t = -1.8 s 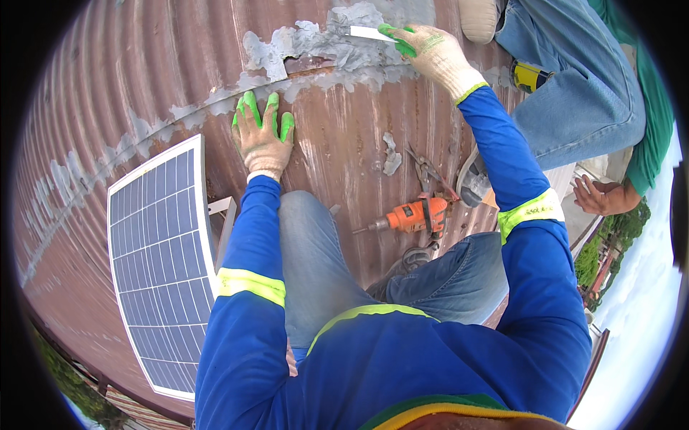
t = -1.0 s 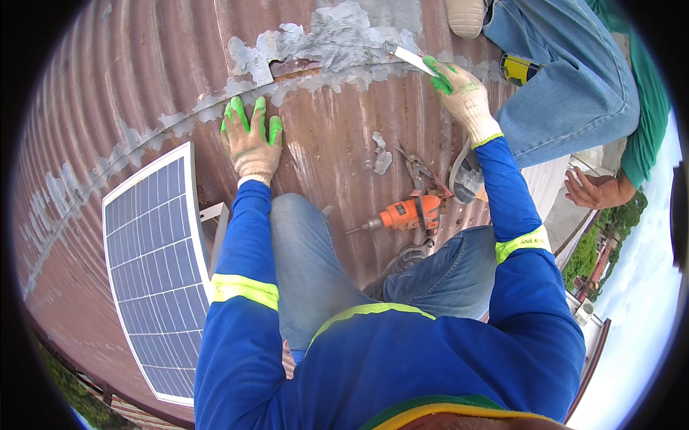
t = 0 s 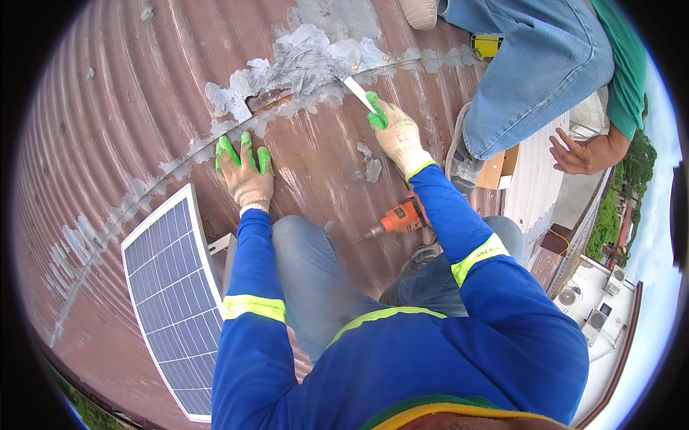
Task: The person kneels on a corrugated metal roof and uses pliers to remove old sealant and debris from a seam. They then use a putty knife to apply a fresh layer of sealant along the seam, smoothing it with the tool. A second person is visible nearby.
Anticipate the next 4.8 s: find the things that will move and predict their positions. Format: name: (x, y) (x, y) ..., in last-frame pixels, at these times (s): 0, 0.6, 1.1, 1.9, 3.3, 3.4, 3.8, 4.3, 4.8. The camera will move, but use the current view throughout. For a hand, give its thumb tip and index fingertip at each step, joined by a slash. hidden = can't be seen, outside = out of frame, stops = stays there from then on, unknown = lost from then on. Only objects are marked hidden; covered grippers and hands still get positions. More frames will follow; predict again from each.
flat white metal putty knife: (358, 92) (335, 70) (333, 43) (324, 43) (319, 34) (324, 32) (316, 43) (328, 34) (335, 34)
right hand: (375, 117)/(373, 97) (362, 82)/(347, 69) (364, 44)/(341, 33) (357, 41)/(334, 32) (349, 21)/(327, 21) (356, 17)/(333, 14) (347, 34)/(328, 31) (364, 34)/(344, 26) (371, 37)/(348, 28)

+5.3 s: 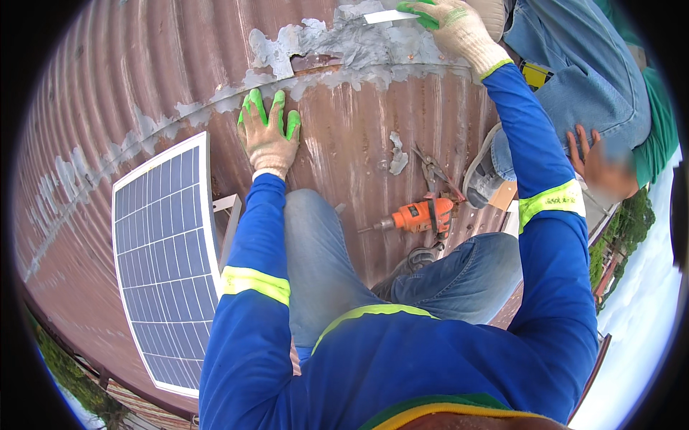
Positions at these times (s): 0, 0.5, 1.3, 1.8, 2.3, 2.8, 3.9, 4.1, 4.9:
flat white metal putty knife: (389, 16) (380, 11) (315, 45) (329, 36) (332, 34) (335, 41) (382, 10) outside (418, 18)
left hand: (294, 116)/(281, 94) (294, 116)/(281, 95) (289, 129)/(271, 104) (290, 121)/(277, 100) (292, 120)/(276, 98) (290, 124)/(275, 100) (294, 116)/(281, 95) (294, 117)/(281, 95) (286, 115)/(277, 92)
right hand: (424, 21)/(402, 7) (404, 32)/(396, 9) (299, 41)/(286, 40) (309, 31)/(299, 30) (314, 34)/(308, 33) (312, 43)/(308, 44) (407, 13)/(407, 4) (402, 0)/outside (421, 36)/(429, 25)

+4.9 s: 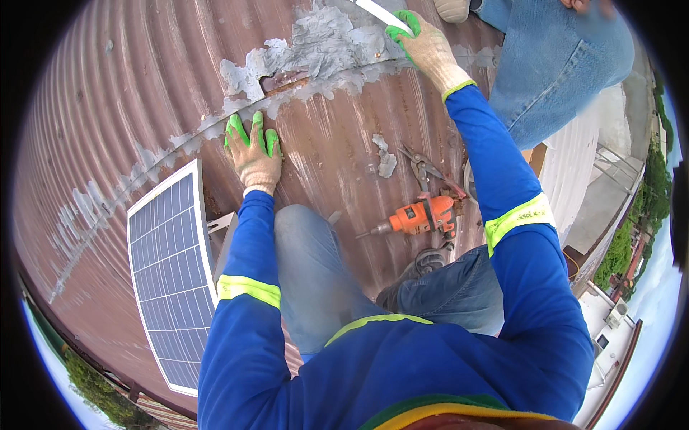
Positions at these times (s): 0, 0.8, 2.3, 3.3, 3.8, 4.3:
flat white metal putty knife: (381, 14) (415, 106) (472, 366) (468, 367) (471, 365) (464, 366)
left hand: (272, 132)/(260, 113) (268, 130)/(256, 107) (263, 133)/(255, 101) (249, 105)/(242, 100) (254, 98)/(242, 94) (266, 126)/(253, 111)
right hand: (388, 31)/(396, 18) (411, 129)/(419, 113) (467, 389)/(470, 378) (464, 388)/(468, 379) (466, 385)/(470, 376) (460, 389)/(465, 377)

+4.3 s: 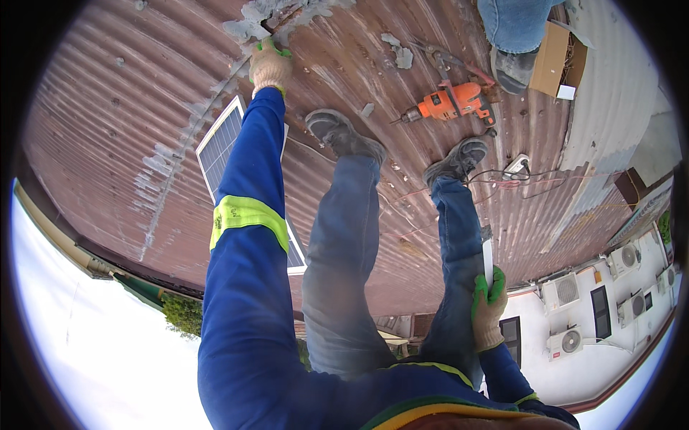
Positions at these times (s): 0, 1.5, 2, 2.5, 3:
flat white metal putty knife: (488, 258) (505, 235) (498, 242) (498, 244) (564, 199)
left hand: (287, 50)/(272, 41) (435, 153)/(386, 124) (446, 157)/(419, 127) (453, 159)/(429, 129) (426, 182)/(416, 157)
right hand: (479, 280)/(487, 270) (499, 261)/(505, 249) (491, 266)/(502, 252) (490, 265)/(499, 253) (545, 227)/(542, 217)

